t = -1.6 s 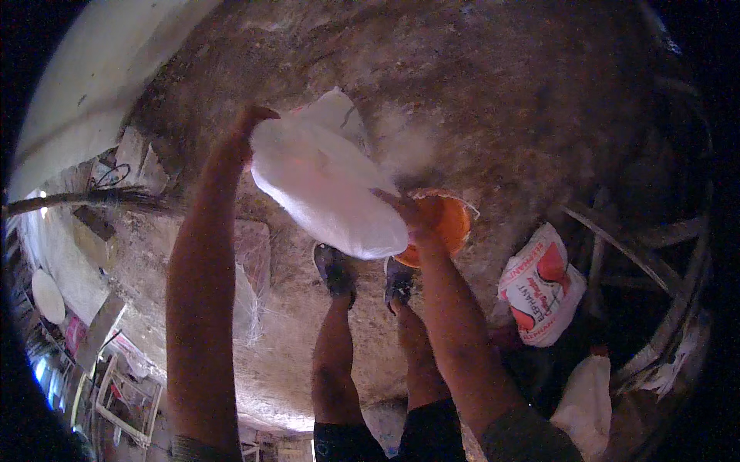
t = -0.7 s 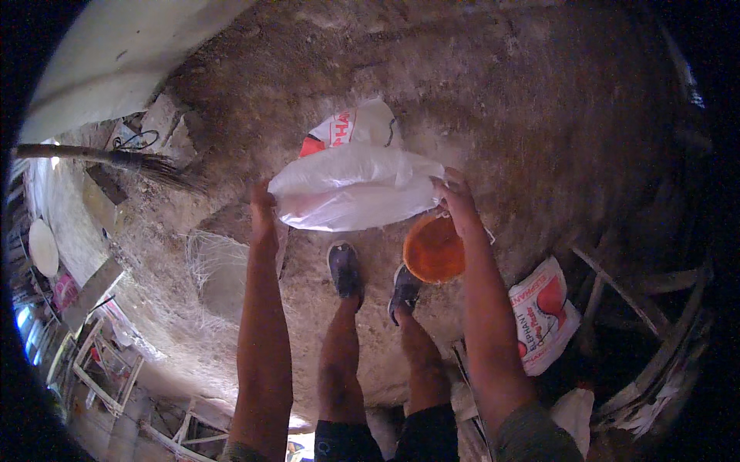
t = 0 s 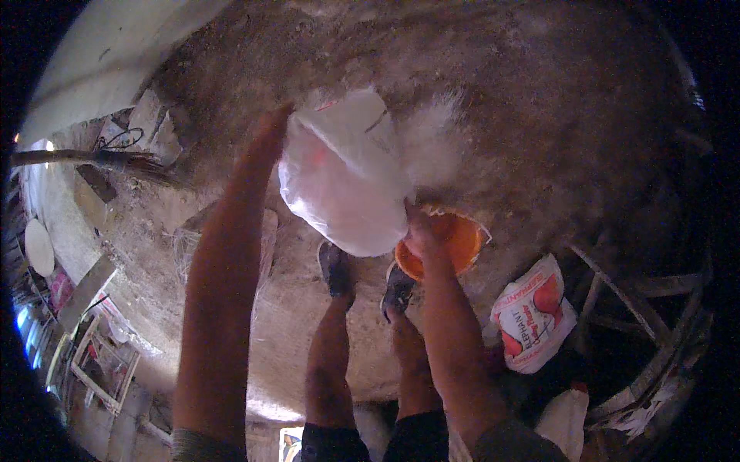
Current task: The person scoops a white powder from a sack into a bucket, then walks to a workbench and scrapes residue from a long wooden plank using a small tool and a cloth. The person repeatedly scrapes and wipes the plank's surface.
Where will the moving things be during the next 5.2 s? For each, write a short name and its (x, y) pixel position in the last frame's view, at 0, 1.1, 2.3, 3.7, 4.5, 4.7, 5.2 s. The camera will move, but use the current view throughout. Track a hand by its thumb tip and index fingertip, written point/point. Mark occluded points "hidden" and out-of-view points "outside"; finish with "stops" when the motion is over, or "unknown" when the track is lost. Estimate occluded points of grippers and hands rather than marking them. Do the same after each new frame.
white plaster sack with red lettering: (345, 173) (363, 189) (360, 185) (366, 192) (360, 194) stops
left hand: (289, 102)/(291, 112) (301, 185)/(301, 186) (316, 211)/(284, 207) (360, 250)/(343, 255) (362, 259)/(346, 251) (362, 260)/(345, 253) (343, 250)/(334, 252)
right hand: (400, 199)/(390, 196) (437, 191)/(453, 180) (367, 177)/(370, 153) (364, 190)/(364, 180) (435, 243)/(430, 241) (433, 241)/(432, 238) (404, 205)/(405, 193)

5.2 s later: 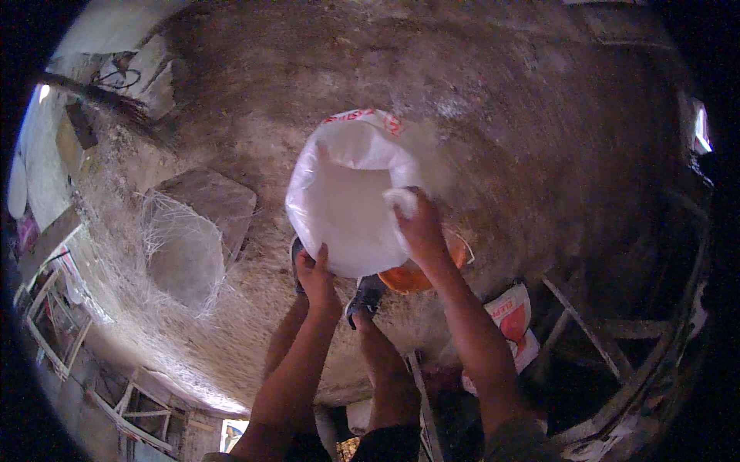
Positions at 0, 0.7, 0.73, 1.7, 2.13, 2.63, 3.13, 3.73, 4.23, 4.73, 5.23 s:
left hand: (324, 245)/(313, 246) (326, 263)/(316, 259) (327, 263)/(318, 258) (323, 253)/(315, 248) (329, 251)/(321, 251) (335, 258)/(324, 248) (333, 253)/(331, 247) (320, 247)/(304, 243) (335, 256)/(324, 245) (320, 251)/(312, 247) (310, 247)/(301, 244)
right hand: (397, 210)/(399, 198) (365, 170)/(377, 154) (365, 168)/(378, 151) (342, 200)/(342, 188) (355, 195)/(353, 191) (407, 250)/(398, 250) (419, 251)/(413, 250) (329, 165)/(332, 144) (354, 224)/(351, 214) (367, 213)/(362, 209) (418, 272)/(411, 268)

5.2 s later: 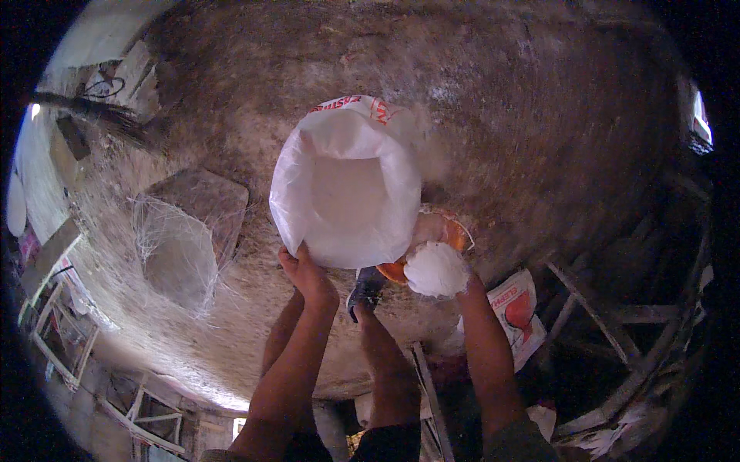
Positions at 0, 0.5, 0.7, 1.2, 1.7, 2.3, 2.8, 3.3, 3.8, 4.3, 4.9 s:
left hand: (302, 240)/(294, 237) (310, 238)/(296, 235) (327, 246)/(317, 243) (338, 253)/(328, 249) (340, 248)/(329, 240) (306, 241)/(300, 235) (266, 299)/(268, 300) (233, 352)/(240, 340) (220, 424)/(227, 424) outside outside
right hand: (417, 261)/(410, 257) (430, 251)/(433, 246) (409, 231)/(413, 218) (345, 186)/(339, 160) (360, 212)/(364, 209) (415, 255)/(412, 251) (417, 273)/(418, 267) (342, 215)/(345, 212) (444, 247)/(450, 232) (455, 383)/(479, 247) outside

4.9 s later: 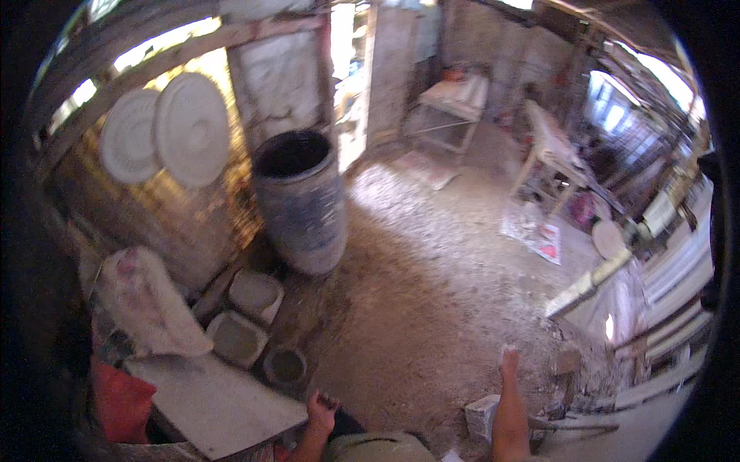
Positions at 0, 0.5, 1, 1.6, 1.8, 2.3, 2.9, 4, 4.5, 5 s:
left hand: (315, 391)/(321, 396) (261, 384)/(267, 385) (287, 387)/(291, 387) (253, 361)/(252, 363) (252, 363)/(252, 365) (247, 357)/(250, 358) (235, 359)/(238, 355) (313, 224)/(319, 225) (409, 187)/(411, 190) (458, 170)/(459, 170)
right hand: (498, 353)/(504, 351) (376, 275)/(382, 270) (327, 297)/(326, 292) (250, 351)/(244, 346) (251, 354)/(245, 349) (250, 356)/(245, 351) (240, 321)/(238, 319) (471, 270)/(473, 273) (502, 280)/(502, 289) (469, 300)/(463, 304)

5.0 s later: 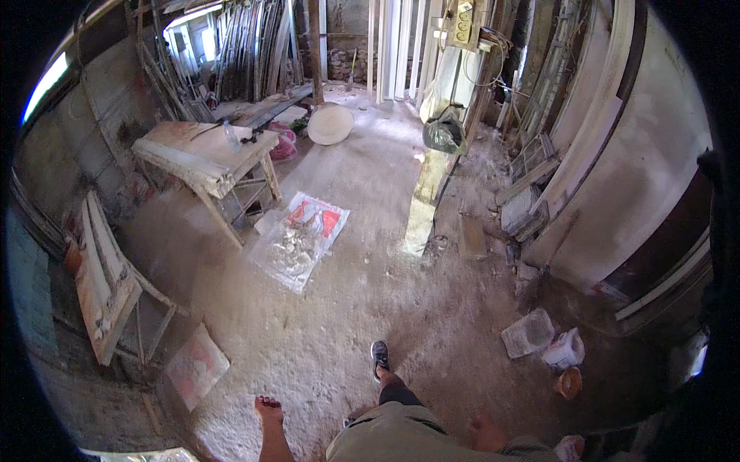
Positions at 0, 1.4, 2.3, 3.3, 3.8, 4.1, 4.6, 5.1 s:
grayish cloth rag: (434, 102) (444, 96) (424, 81) (407, 93) hidden hidden hidden hidden
left hand: (256, 396)/(261, 400) (273, 204)/(277, 206) (421, 118)/(431, 117) (373, 124)/(375, 118) (231, 208)/(233, 210) (216, 281)/(222, 283) (191, 281)/(198, 284) (153, 264)/(157, 268)
right hand: (472, 412)/(470, 413) (428, 119)/(432, 115) (417, 84)/(415, 84) (365, 164)/(372, 159) (273, 191)/(264, 186) (232, 226)/(230, 228) (178, 219)/(178, 222) (176, 221)/(180, 223)

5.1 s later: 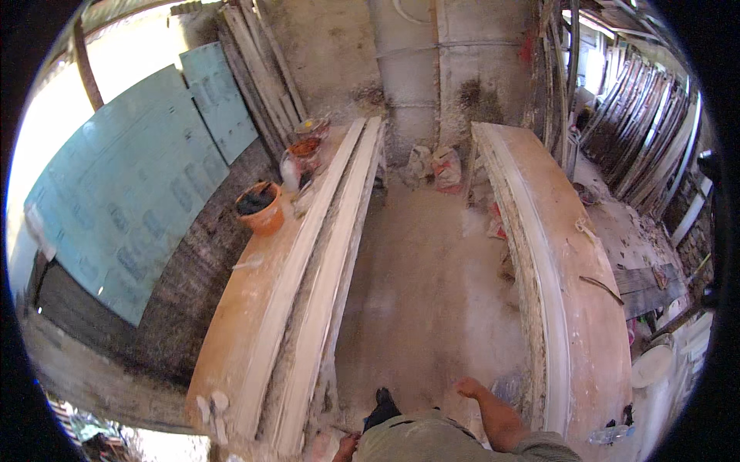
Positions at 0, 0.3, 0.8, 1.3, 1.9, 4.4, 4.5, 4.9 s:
left hand: (358, 429)/(361, 429) (367, 360)/(368, 361) (394, 249)/(395, 255) (373, 188)/(375, 191) (346, 164)/(347, 168) unknown
right hand: (450, 390)/(453, 387) (468, 384)/(466, 387) (468, 288)/(473, 293) (439, 219)/(440, 220) (385, 164)/(395, 166) (328, 64)/(330, 66) (323, 73)/(326, 74) (349, 138)/(352, 143)

